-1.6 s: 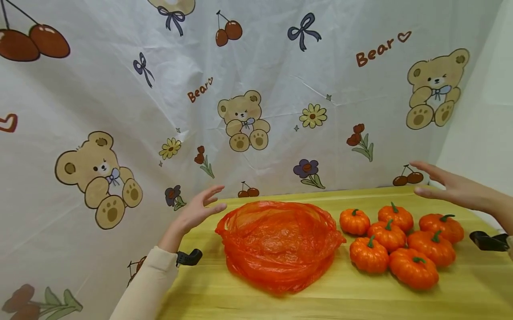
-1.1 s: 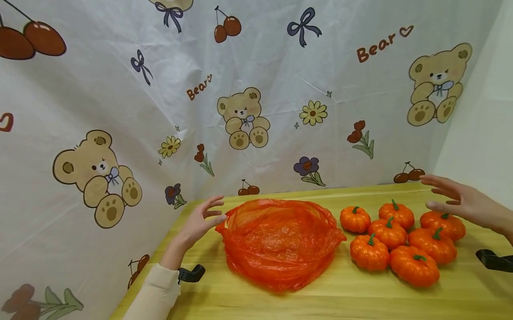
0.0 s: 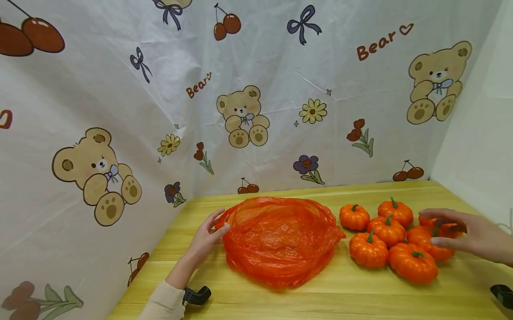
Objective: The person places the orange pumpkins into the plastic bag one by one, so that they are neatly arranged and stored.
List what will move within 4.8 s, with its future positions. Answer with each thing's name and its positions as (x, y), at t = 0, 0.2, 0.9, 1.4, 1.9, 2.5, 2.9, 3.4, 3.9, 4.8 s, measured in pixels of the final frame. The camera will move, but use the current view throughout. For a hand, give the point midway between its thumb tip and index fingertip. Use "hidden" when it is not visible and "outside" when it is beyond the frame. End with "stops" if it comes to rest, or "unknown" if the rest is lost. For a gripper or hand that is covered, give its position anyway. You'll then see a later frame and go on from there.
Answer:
small orange pumpkin: (429, 242) (429, 242) (429, 242) (431, 242) (427, 223) (380, 207) (351, 200) (320, 196) (288, 201) (255, 213)
right hand: (429, 229) (430, 233) (431, 244) (433, 241) (429, 223) (382, 208) (353, 200) (322, 195) (291, 201) (255, 214)

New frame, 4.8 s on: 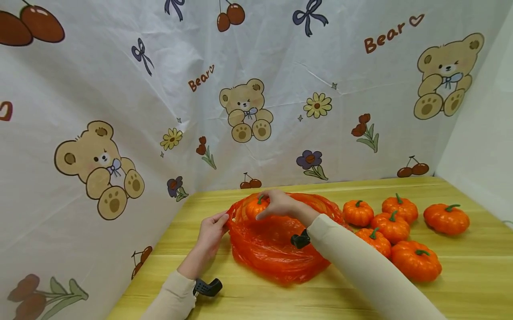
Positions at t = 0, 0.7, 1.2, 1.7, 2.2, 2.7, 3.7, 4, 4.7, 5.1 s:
right hand: (259, 210) (258, 210) (259, 211) (260, 208) (265, 204) (280, 214) (348, 231) (377, 233) (406, 247) (413, 259)

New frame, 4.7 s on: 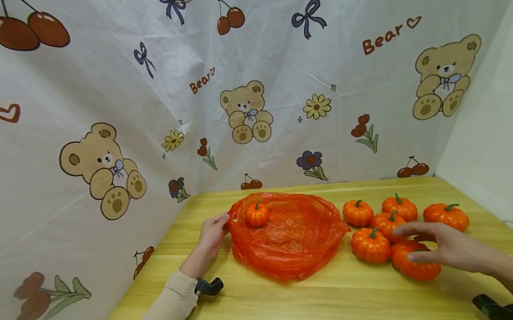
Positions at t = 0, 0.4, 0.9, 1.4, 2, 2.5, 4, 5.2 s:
small orange pumpkin: (414, 260) (414, 260) (417, 263) (415, 251) (383, 232) (351, 217) (278, 201) (277, 205)
right hand: (405, 247) (412, 258) (416, 269) (411, 253) (379, 231) (345, 218) (276, 205) (279, 206)

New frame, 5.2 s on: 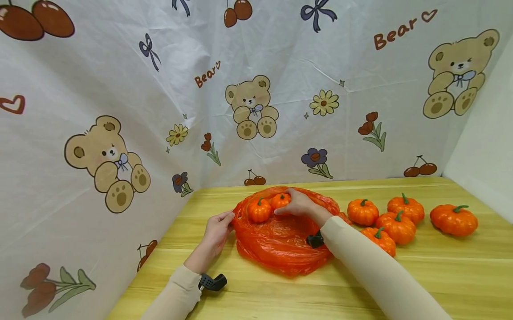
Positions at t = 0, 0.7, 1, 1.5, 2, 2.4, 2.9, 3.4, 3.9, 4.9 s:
right hand: (283, 203) (285, 203) (286, 203) (285, 206) (289, 203) (302, 205) (325, 208) (357, 219) (369, 230) (372, 245)

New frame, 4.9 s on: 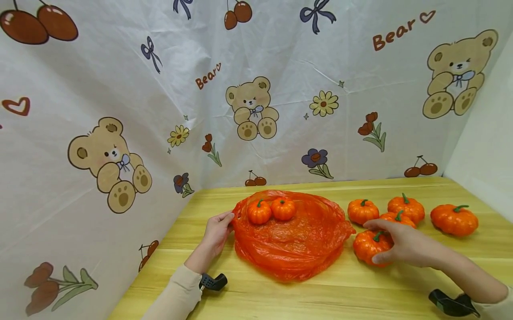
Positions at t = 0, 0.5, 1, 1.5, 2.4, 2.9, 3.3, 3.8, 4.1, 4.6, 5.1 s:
small orange pumpkin: (373, 247) (374, 249) (375, 241) (359, 222) (309, 203) (299, 204) (302, 204) (306, 202) (306, 203) (307, 207) (308, 208)
right hand: (372, 245) (373, 247) (375, 239) (357, 218) (307, 202) (299, 202) (303, 202) (310, 202) stops

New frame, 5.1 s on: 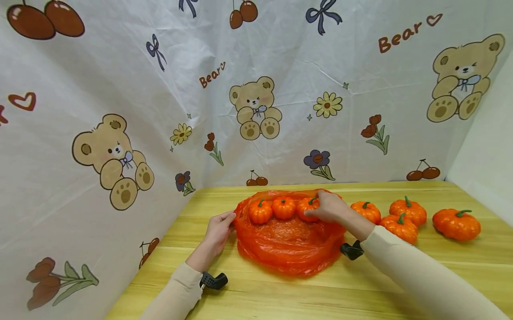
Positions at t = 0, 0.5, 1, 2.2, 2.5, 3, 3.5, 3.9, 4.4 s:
small orange pumpkin: (399, 228) (399, 228) (399, 228) (399, 228) (399, 228) (399, 228) (398, 233) (401, 225) (375, 207)
right hand: (315, 206) (317, 206) (331, 210) (405, 215) (405, 220) (408, 230) (409, 231) (410, 223) (383, 203)

